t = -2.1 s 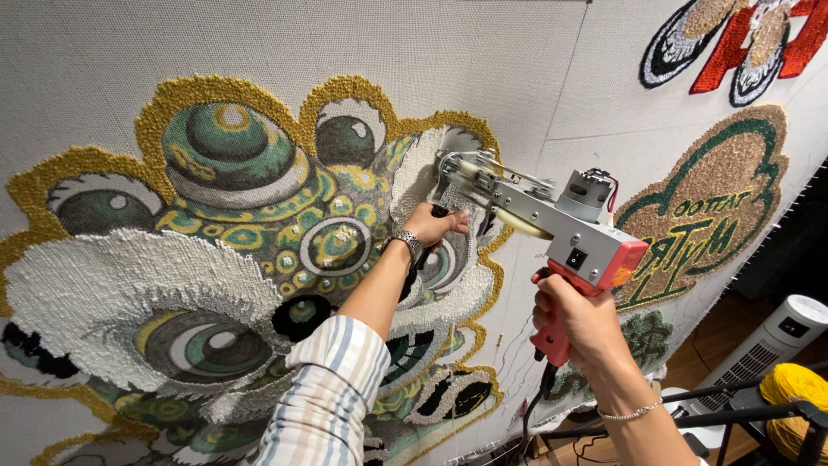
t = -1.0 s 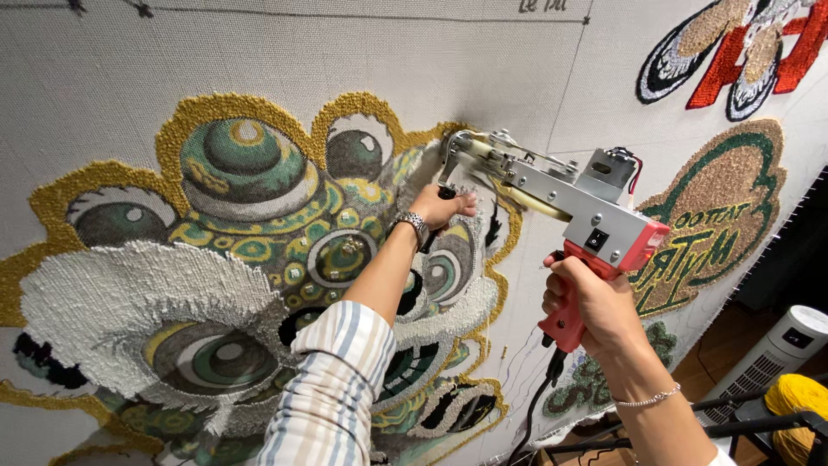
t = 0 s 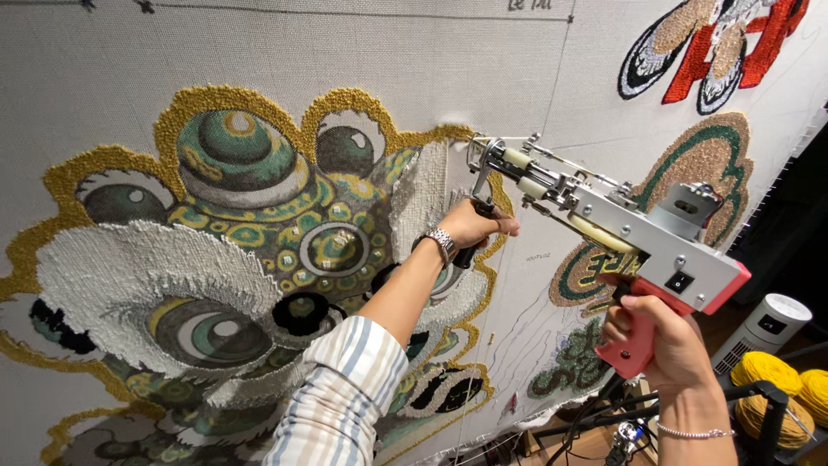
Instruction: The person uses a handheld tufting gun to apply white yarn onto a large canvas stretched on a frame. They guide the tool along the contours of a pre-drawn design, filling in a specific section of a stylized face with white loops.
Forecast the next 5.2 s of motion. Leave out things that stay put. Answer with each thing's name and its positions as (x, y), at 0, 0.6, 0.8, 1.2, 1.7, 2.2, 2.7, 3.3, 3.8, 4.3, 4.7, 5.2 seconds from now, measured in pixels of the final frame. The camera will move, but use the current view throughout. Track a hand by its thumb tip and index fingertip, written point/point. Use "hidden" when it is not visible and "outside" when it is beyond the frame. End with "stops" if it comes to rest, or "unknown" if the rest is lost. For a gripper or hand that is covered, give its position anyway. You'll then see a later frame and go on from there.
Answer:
tufting gun with red handle: (618, 227) (577, 269) (571, 269) (567, 268) (547, 261) (529, 252) (520, 252) (521, 246) (517, 239) (524, 223) (528, 219) (535, 205)
white yarn strand: (476, 356) (471, 402) (467, 402) (461, 403) (463, 378) (455, 367) (449, 357) hidden hidden hidden hidden hidden
left hand: (517, 223)/(513, 231) (495, 280)/(493, 283) (491, 287)/(487, 288) (487, 287)/(486, 288) (481, 265)/(480, 273) (467, 258)/(467, 262) (460, 247)/(458, 255) (462, 236)/(461, 242) (459, 229)/(460, 236) (460, 215)/(462, 220) (462, 212)/(460, 219) (464, 199)/(465, 202)
right hand: (629, 299)/(613, 290) (595, 338)/(589, 331) (589, 338)/(579, 331) (584, 329)/(581, 330) (555, 320)/(541, 310) (535, 305)/(524, 299) (521, 304)/(514, 302) (523, 294)/(520, 295) (517, 287)/(513, 290) (525, 275)/(517, 270) (529, 269)/(528, 268) (535, 259)/(531, 257)

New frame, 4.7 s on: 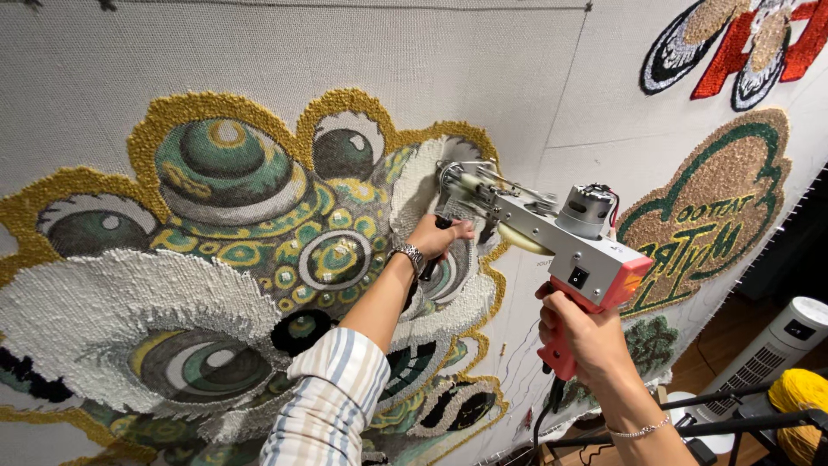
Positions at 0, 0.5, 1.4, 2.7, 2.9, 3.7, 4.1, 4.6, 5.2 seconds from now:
tufting gun with red handle: (545, 233) (553, 218) (569, 207) (592, 326) (571, 321) (602, 275) (483, 316) (502, 393) (535, 385)
white yarn strand: hidden hidden hidden (495, 437) (489, 463) (541, 359) (700, 399) (707, 314) (694, 401)
left hand: (469, 225)/(467, 231) (471, 210)/(472, 214) (479, 200)/(477, 201) (498, 338)/(502, 347) (489, 344)/(499, 360) (498, 307)/(513, 314) (423, 341)/(431, 356) (444, 404)/(442, 429) (469, 401)/(468, 419)
right hand: (551, 295)/(548, 293) (557, 285)/(553, 281) (569, 279)/(557, 273) (653, 393)/(620, 376) (692, 382)/(610, 360) (568, 393)/(581, 390) outside/(820, 416) (792, 318)/(772, 334) (731, 384)/(732, 387)

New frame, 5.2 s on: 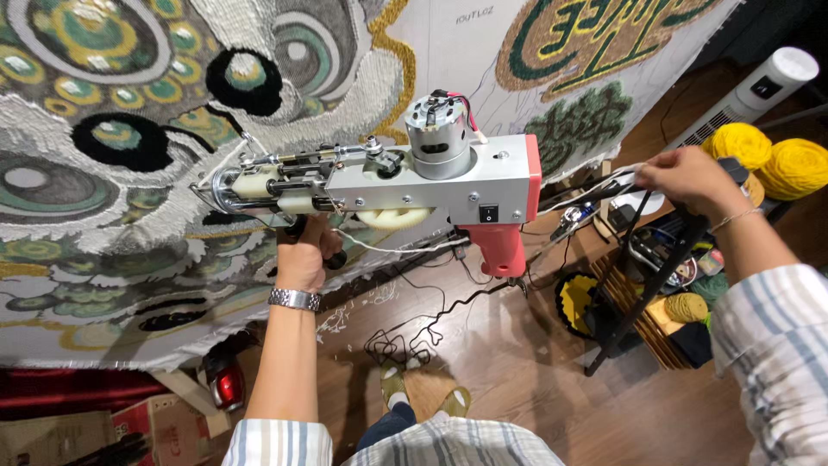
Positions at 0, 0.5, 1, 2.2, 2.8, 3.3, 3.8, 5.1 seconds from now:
tufting gun with red handle: (404, 192) (491, 169) (539, 180) (513, 176) (522, 171) (530, 103) (480, 52) (408, 41)
white yarn strand: (582, 197) hidden hidden (354, 316) (365, 299) (353, 269) (352, 233) (290, 230)
left hand: (322, 214)/(320, 233) (392, 201)/(395, 215) (416, 213)/(425, 201) (381, 206)/(387, 199) (384, 194)/(393, 193) (366, 112)/(360, 110) (323, 75)/(312, 96) (292, 66)/(293, 94)
right hand: (638, 176)/(640, 178) (567, 211)/(544, 197) (592, 207)/(576, 200) (573, 215)/(548, 219) (581, 216)/(553, 222) (544, 191)/(531, 193) (487, 143)/(490, 143) (373, 126)/(396, 139)

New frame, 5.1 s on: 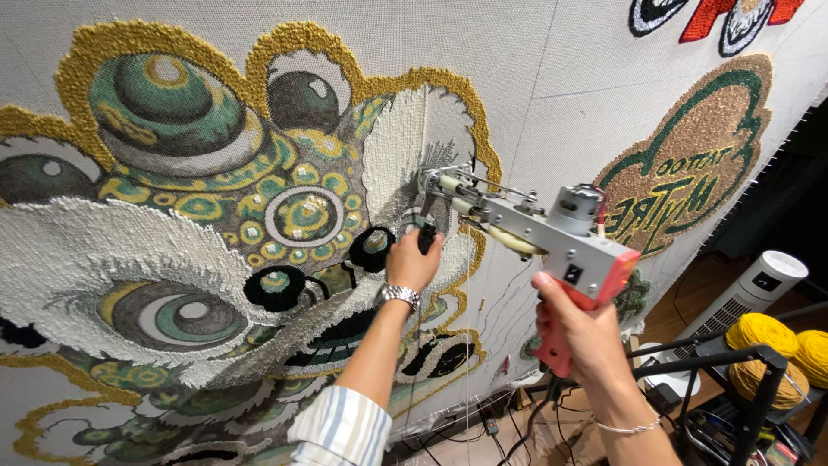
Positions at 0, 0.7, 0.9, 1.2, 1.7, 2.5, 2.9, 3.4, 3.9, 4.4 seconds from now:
tufting gun with red handle: (537, 232) (504, 236) (503, 234) (501, 231) (502, 229) (498, 222) (502, 216) (508, 203) (511, 194) (520, 177)
white yarn strand: (422, 349) (424, 313) (427, 302) hidden hidden hidden hidden hidden hidden hidden
left hand: (441, 237)/(434, 252) (400, 221)/(394, 213) (400, 220)/(394, 211) (400, 216)/(394, 206) (399, 215)/(393, 203) (403, 209)/(399, 205) (405, 198)/(404, 195) (403, 188)/(400, 181) (406, 177)/(403, 172) (406, 158)/(404, 158)
right hand: (541, 279)/(545, 287) (493, 277)/(492, 293) (491, 275)/(491, 291) (491, 273)/(486, 285) (492, 273)/(487, 285) (492, 269)/(495, 281) (501, 261)/(504, 273) (501, 251)/(503, 262) (505, 242)/(508, 254) (512, 225)/(518, 237)

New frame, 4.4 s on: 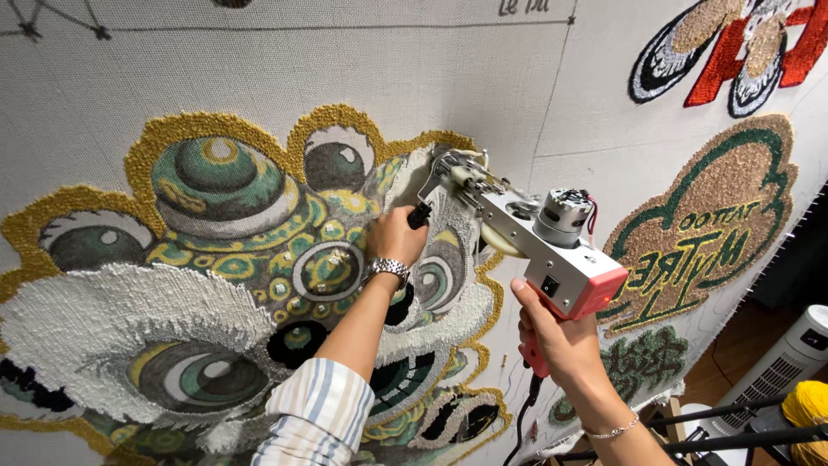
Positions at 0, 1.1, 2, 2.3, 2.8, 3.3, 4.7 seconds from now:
tufting gun with red handle: (527, 239) (604, 240) (602, 297) (597, 301) (589, 303) (565, 290) (526, 289)
white yarn strand: hidden hidden (486, 419) (477, 421) (481, 429) (471, 412) (447, 371)
left hand: (422, 222)/(420, 221) (499, 237)/(501, 239) (498, 299)/(499, 303) (497, 310)/(494, 317) (492, 314)/(492, 320) (486, 293)/(483, 294) (462, 287)/(456, 294)
right hand: (518, 286)/(525, 297) (612, 302)/(588, 289) (622, 360)/(605, 357) (614, 363)/(589, 360) (605, 359)/(581, 359) (576, 342)/(563, 345) (523, 334)/(523, 340)

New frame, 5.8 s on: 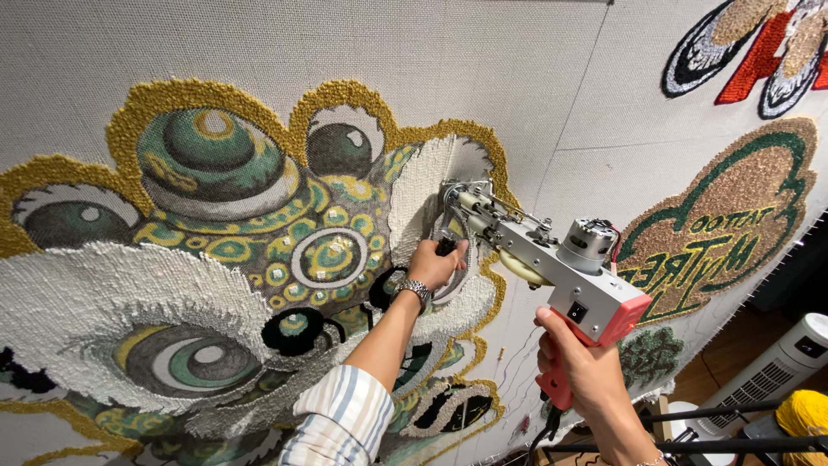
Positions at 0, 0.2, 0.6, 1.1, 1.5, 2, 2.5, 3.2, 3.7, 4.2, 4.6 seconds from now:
tufting gun with red handle: (543, 260) (546, 254) (550, 248) (557, 241) (565, 222) (579, 210) (581, 206) (592, 217) (692, 237) (653, 285) (631, 298)
white yarn strand: hidden hidden hidden hidden hidden hidden hidden hidden (515, 367) (509, 415) (497, 431)
left hand: (467, 243)/(459, 267) (467, 238)/(460, 260) (470, 232)/(462, 255) (473, 221)/(462, 246) (476, 212)/(468, 238) (481, 197)/(473, 222) (480, 191)/(472, 215) (490, 204)/(487, 212) (546, 245)/(538, 252) (531, 289)/(529, 295) (516, 309)/(518, 314)
right hand: (542, 313)/(545, 321) (545, 309)/(546, 319) (549, 304)/(551, 313) (556, 295)/(557, 304) (566, 280)/(567, 294) (579, 268)/(575, 284) (582, 266)/(576, 278) (596, 283)/(583, 285) (728, 317)/(678, 303) (685, 359)/(655, 350) (661, 366)/(635, 363)

